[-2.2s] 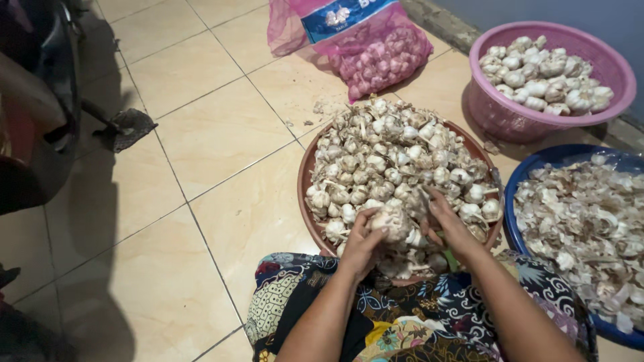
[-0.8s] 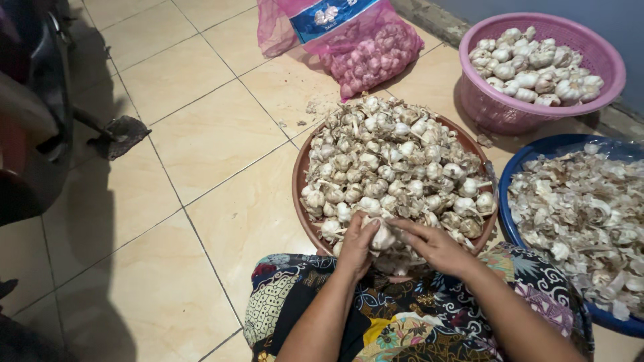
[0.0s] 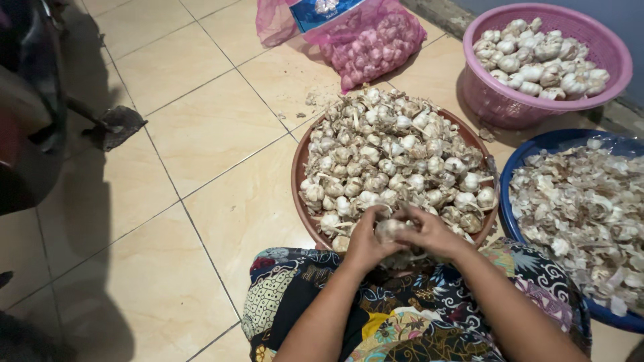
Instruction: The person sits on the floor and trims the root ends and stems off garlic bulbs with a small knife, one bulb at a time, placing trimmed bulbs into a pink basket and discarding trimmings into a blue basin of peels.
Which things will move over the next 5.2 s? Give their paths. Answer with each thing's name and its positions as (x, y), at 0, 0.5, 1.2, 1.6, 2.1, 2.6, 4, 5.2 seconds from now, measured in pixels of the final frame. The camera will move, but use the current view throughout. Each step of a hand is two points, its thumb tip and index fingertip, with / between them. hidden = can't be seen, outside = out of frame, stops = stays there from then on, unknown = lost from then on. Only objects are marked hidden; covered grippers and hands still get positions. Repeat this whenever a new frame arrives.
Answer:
small knife with green handle: hidden (411, 214) hidden hidden (418, 218) (415, 205) (406, 227) hidden
left hand: (402, 245)/(382, 212) (379, 218)/(381, 211) (408, 247)/(382, 213) (410, 248)/(389, 219) (405, 243)/(383, 211) (401, 239)/(383, 206) (372, 211)/(372, 217) (387, 228)/(379, 210)
right hand: (397, 222)/(399, 204) (390, 210)/(387, 213) (394, 222)/(397, 207) (398, 211)/(393, 208) (398, 208)/(400, 202) (394, 203)/(398, 199) (387, 229)/(386, 210) (406, 225)/(394, 207)

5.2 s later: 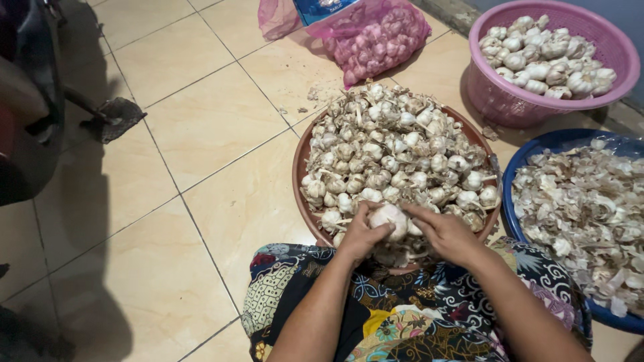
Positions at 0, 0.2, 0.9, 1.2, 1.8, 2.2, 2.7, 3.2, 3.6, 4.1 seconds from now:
small knife with green handle: hidden hidden hidden hidden (405, 216) (405, 216) (405, 216) (408, 212) (403, 209) (416, 206)
large garlic bulb: (388, 221) (388, 218) (389, 222) (382, 222) (392, 242) (385, 224) (383, 235) (383, 224) (391, 215) (372, 206)
left hand: (392, 225)/(384, 206) (390, 223)/(384, 208) (386, 214)/(386, 203) (378, 210)/(377, 205) (408, 250)/(384, 219) (401, 237)/(380, 213) (379, 214)/(378, 218) (401, 232)/(376, 203) (400, 234)/(382, 198) (369, 202)/(367, 193)
right hand: (413, 222)/(400, 203) (416, 221)/(406, 201) (415, 225)/(401, 205) (407, 232)/(392, 207) (388, 223)/(389, 219) (392, 216)/(391, 206) (380, 216)/(382, 212) (382, 205)/(385, 203) (382, 211)/(388, 199) (392, 206)/(399, 189)

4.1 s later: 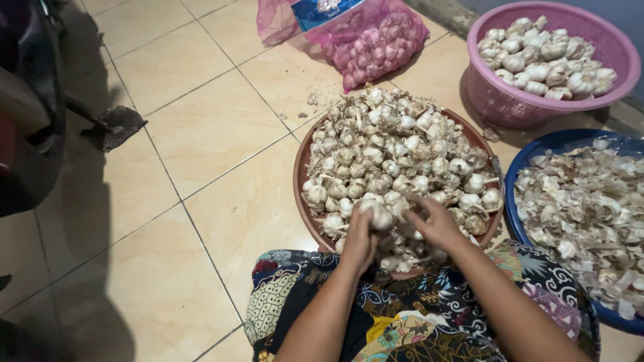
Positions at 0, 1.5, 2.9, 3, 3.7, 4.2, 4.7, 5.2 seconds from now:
small knife with green handle: (421, 213) hidden hidden hidden hidden hidden (425, 233) (421, 217)
large garlic bulb: (376, 214) (534, 65) stops
small garlic bulb: hidden hidden (389, 218) (392, 221) (400, 229) (390, 225) (410, 239) (388, 217)
left hand: (372, 210)/(370, 200) (374, 198)/(382, 209) (395, 219)/(392, 211) (396, 221)/(393, 213) (407, 234)/(397, 221) (396, 226)/(385, 219) (415, 245)/(399, 224) (379, 215)/(387, 209)
right hand: (396, 213)/(403, 196) (433, 199)/(434, 191) (417, 216)/(411, 200) (413, 223)/(404, 205) (405, 209)/(402, 209) (396, 207)/(394, 202) (418, 194)/(408, 196) (394, 221)/(397, 206)

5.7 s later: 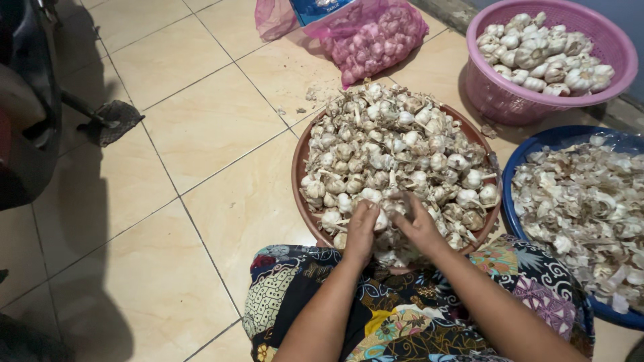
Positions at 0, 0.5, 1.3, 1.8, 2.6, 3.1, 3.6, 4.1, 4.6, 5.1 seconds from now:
small knife with green handle: (411, 211) (419, 218) (409, 216) hidden hidden hidden (408, 242) (423, 214) (536, 184) (492, 206)
small garlic bulb: (379, 218) (380, 216) (387, 225) (386, 215) (388, 215) (386, 210) (382, 208) (397, 216) (391, 208) (388, 205)
left hand: (374, 208)/(377, 211) (376, 209)/(378, 208) (398, 232)/(378, 204) (395, 223)/(386, 206) (392, 224)/(390, 202) (389, 217)/(382, 200) (385, 216)/(377, 197) (400, 228)/(395, 204) (392, 218)/(389, 194) (386, 215)/(385, 193)
right hand: (383, 211)/(387, 199) (390, 210)/(395, 197) (387, 213)/(389, 204) (413, 201)/(401, 195) (416, 228)/(402, 210) (403, 216)/(394, 198) (401, 211)/(392, 197) (403, 196)/(404, 200) (515, 174)/(529, 175) (416, 221)/(402, 194)

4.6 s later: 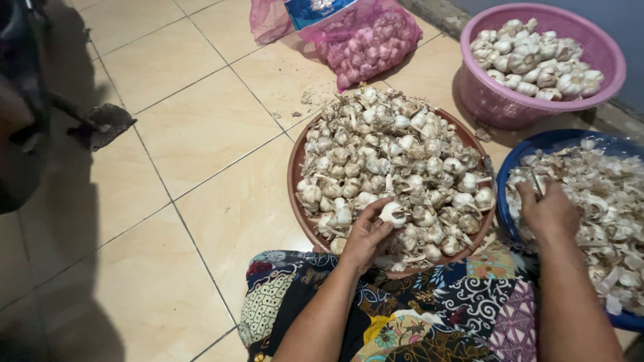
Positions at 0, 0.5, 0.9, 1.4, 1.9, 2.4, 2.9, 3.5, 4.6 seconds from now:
small knife with green handle: (538, 189) (495, 212) (460, 230) (415, 253) (493, 221) (542, 216) hidden hidden hidden
small garlic bulb: (392, 214) (389, 211) (386, 212) (381, 206) (379, 211) (376, 215) (387, 217) (383, 217) (375, 213)
left hand: (394, 225)/(391, 200) (388, 222)/(386, 198) (385, 220)/(385, 200) (381, 216)/(373, 196) (378, 215)/(380, 199) (376, 216)/(379, 205) (390, 223)/(386, 206) (386, 224)/(381, 206) (383, 221)/(370, 206)
right hand: (517, 179)/(530, 180) (419, 228)/(405, 200) (408, 227)/(398, 201) (404, 215)/(394, 198) (518, 184)/(502, 185) (585, 189)/(553, 182) (406, 223)/(403, 208) (401, 216)/(403, 205) (392, 227)/(387, 207)

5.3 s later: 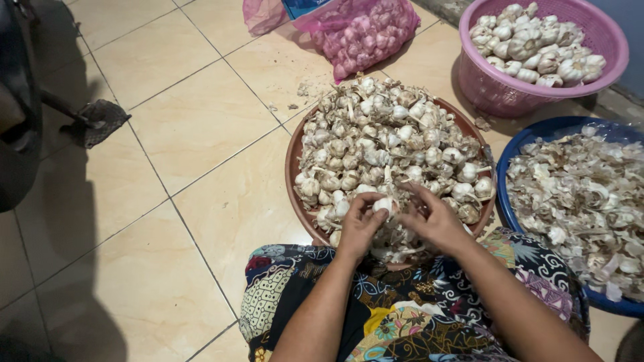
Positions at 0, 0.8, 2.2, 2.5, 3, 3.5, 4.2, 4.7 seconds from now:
small knife with green handle: hidden hidden hidden (390, 225) (412, 221) (470, 236) hidden hidden
small garlic bulb: (384, 208) (385, 211) (381, 216) (376, 221) (369, 221) (393, 216) hidden hidden
left hand: (386, 212)/(381, 198) (388, 211)/(388, 204) (365, 199)/(381, 206) (361, 197)/(378, 210) (355, 195)/(375, 210) (395, 216)/(389, 208) (361, 189)/(358, 191) (357, 190)/(354, 194)
right hand: (403, 216)/(403, 192) (394, 217)/(398, 208) (382, 226)/(392, 216) (385, 228)/(387, 223) (392, 220)/(393, 223) (455, 212)/(457, 199) (425, 154)/(430, 145) (402, 187)/(409, 181)

